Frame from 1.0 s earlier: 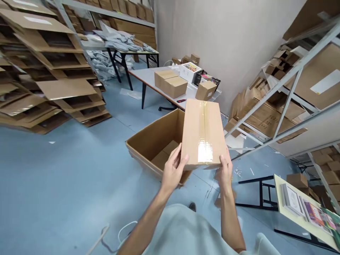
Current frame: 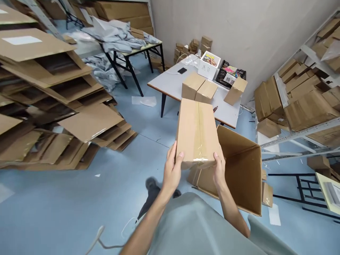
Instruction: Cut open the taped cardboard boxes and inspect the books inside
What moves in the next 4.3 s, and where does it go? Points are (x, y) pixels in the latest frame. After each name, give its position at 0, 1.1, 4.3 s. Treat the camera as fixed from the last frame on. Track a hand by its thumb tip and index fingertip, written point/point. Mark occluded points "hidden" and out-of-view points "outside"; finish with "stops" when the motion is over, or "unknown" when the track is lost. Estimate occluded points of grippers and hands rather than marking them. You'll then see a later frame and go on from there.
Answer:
long taped cardboard box with white label: (198, 133) (186, 92) (187, 89)
right hand: (214, 152)/(215, 142) (204, 89)/(203, 93) (204, 99)/(201, 102)

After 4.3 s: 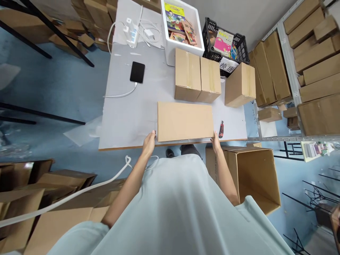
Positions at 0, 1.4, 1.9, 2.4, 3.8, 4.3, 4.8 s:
long taped cardboard box with white label: (185, 122) (183, 126) (182, 125) (183, 118) (182, 119) (178, 124) (187, 121)
left hand: (154, 128)/(159, 131) (143, 130)/(151, 128) (149, 135)/(156, 134) unknown
right hand: (216, 130)/(209, 129) (222, 131)/(214, 128) (212, 135)/(206, 134) (219, 129)/(212, 125) (222, 125)/(214, 121) (206, 131)/(207, 123) (214, 128)/(213, 123)

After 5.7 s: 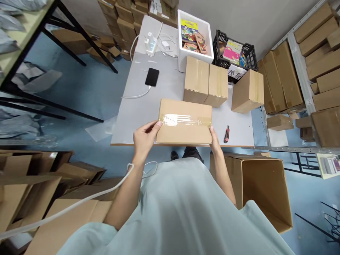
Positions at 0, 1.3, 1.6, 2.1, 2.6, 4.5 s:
long taped cardboard box with white label: (184, 123) (204, 123) (181, 124) (177, 125) (183, 118) (185, 122)
wider taped cardboard box: (196, 79) (196, 79) (196, 79) (196, 79) (196, 79) (216, 85)
left hand: (160, 122)/(160, 121) (174, 123)/(172, 122) (152, 124)/(150, 120) (148, 126)/(146, 121) (155, 121)/(151, 115) (210, 98)/(203, 93)
right hand: (213, 125)/(202, 124) (228, 128)/(234, 120) (211, 126)/(210, 126) (207, 128)/(206, 129) (211, 128)/(210, 125) unknown

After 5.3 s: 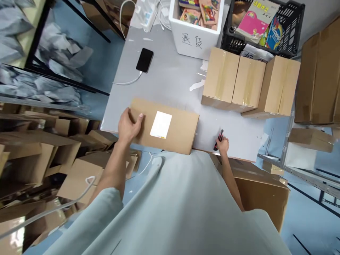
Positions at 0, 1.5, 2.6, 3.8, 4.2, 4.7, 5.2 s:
long taped cardboard box with white label: (162, 126) (166, 121) hidden (171, 120) (169, 120) (162, 119) (190, 117)
red and black utility knife: (218, 140) (193, 126) (132, 120) (222, 131) (214, 132) (203, 139) (214, 131)
left hand: (144, 113)/(130, 108) (132, 126)/(134, 110) unknown
right hand: (218, 139)/(219, 139) (191, 124)/(198, 124) (134, 119)/(147, 121) (212, 130)/(211, 130) (209, 132)/(209, 132) (205, 130)/(201, 133) (214, 131)/(218, 128)

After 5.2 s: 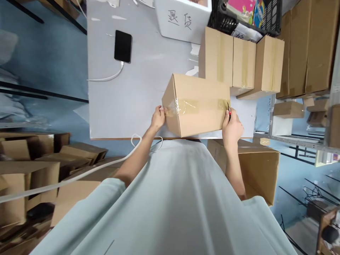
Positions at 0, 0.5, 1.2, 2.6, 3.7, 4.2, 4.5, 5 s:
long taped cardboard box with white label: (195, 105) (178, 111) (167, 113) (162, 113) (174, 112) (174, 110) (172, 108) (175, 110)
red and black utility knife: (229, 112) (218, 116) (153, 126) (195, 136) (213, 120) (210, 117) (208, 112) (214, 132)
left hand: (164, 108)/(163, 107) (145, 90)/(149, 81) (148, 101)/(147, 87) (144, 102)/(147, 88) (206, 115)/(209, 111) (206, 116)/(207, 110) (205, 116)/(208, 109) (192, 114)/(191, 101)
right hand: (229, 112)/(229, 110) (217, 115)/(221, 112) (145, 129)/(153, 125) (187, 136)/(194, 129) (212, 121)/(209, 114) (209, 119)/(209, 113) (208, 116)/(206, 114) (215, 133)/(213, 128)

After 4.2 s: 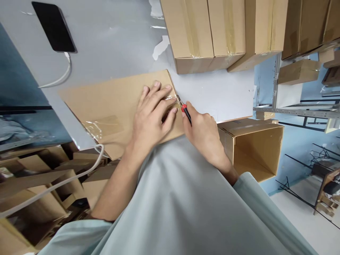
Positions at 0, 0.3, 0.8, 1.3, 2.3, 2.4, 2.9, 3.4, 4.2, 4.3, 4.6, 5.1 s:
long taped cardboard box with white label: (125, 113) (120, 112) (125, 114) (98, 122) (145, 115) (138, 116) (140, 116) (138, 116) (148, 111) (147, 111) (148, 111) (143, 114)
red and black utility knife: (185, 110) (179, 104) (191, 129) (192, 121) (193, 106) (160, 111) (128, 125) (133, 125) (211, 101) (222, 100) (226, 101) (202, 111)
left hand: (177, 110)/(179, 101) (175, 111)/(178, 100) (154, 112)/(147, 94) (26, 125)/outside (112, 126)/(105, 111) (121, 130)/(111, 113) (128, 130)/(117, 112) (123, 131)/(116, 111) (137, 119)/(115, 103) (136, 120)/(113, 104) (128, 119)/(99, 105) (91, 113)/(82, 110)
right hand: (182, 114)/(184, 103) (178, 110)/(180, 106) (192, 132)/(192, 122) unknown

